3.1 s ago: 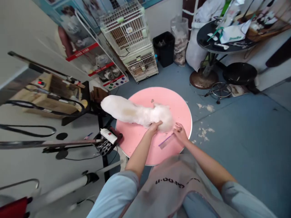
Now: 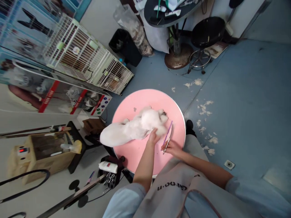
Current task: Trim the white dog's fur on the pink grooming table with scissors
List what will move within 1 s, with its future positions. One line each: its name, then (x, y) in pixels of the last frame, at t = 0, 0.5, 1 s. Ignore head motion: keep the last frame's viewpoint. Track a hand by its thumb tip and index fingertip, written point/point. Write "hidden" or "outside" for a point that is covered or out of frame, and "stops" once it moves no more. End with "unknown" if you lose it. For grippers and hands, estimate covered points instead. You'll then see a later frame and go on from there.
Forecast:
metal grooming scissors: (167, 141) (170, 140) (184, 108)
left hand: (158, 128)/(159, 127) (148, 128)/(147, 124) (152, 123)/(151, 122)
right hand: (163, 151)/(165, 147) (169, 130)/(170, 131) (192, 105)/(191, 108)

